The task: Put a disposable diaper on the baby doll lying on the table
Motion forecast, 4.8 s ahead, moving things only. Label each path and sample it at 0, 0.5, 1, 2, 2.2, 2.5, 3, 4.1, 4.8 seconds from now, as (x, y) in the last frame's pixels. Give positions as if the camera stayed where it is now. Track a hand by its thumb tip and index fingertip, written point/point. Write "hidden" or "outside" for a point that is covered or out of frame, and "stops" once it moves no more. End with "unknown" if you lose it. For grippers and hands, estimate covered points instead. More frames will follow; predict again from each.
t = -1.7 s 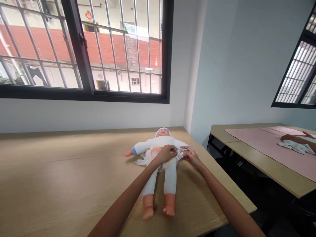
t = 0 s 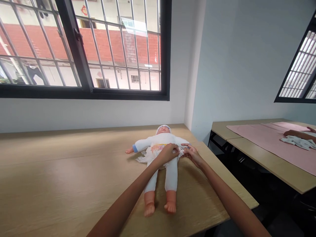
left hand: (178, 153)/(179, 154) (177, 154)/(178, 155) (177, 153)/(177, 155) (177, 149)/(175, 152) (176, 147)/(176, 150) (176, 145)/(176, 149) (176, 146)/(177, 151) (181, 154)/(183, 153) (180, 151)/(181, 149)

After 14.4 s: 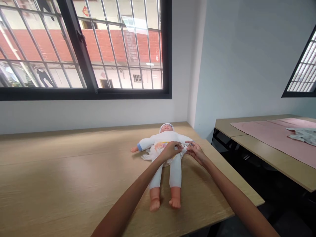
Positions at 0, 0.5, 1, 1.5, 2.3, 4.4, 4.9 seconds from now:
left hand: (182, 150)/(183, 150) (184, 151)/(183, 150) (182, 151)/(183, 151) (184, 151)/(183, 151) (182, 152)/(183, 151) (187, 157)/(189, 149) (188, 158)/(184, 148)
right hand: (187, 148)/(186, 143) (187, 148)/(186, 143) (187, 148)/(186, 143) (187, 148)/(186, 143) (187, 149)/(186, 143) (175, 144)/(173, 139) (196, 140)/(196, 140)

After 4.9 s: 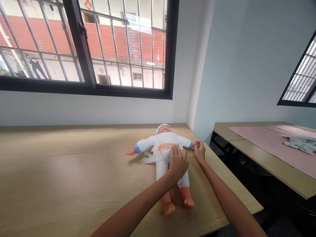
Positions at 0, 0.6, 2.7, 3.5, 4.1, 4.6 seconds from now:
white disposable diaper: (166, 152) (165, 151) (173, 150) (168, 149) (165, 154) (168, 153)
left hand: (188, 161)/(184, 150) (187, 161)/(183, 150) (150, 154)/(149, 154) (149, 148)/(148, 148) (157, 143)/(155, 146) (162, 145)/(160, 147)
right hand: (195, 143)/(195, 142) (195, 150)/(194, 144) (151, 152)/(151, 150) (159, 135)/(159, 135) (159, 145)/(159, 141) (175, 135)/(172, 136)

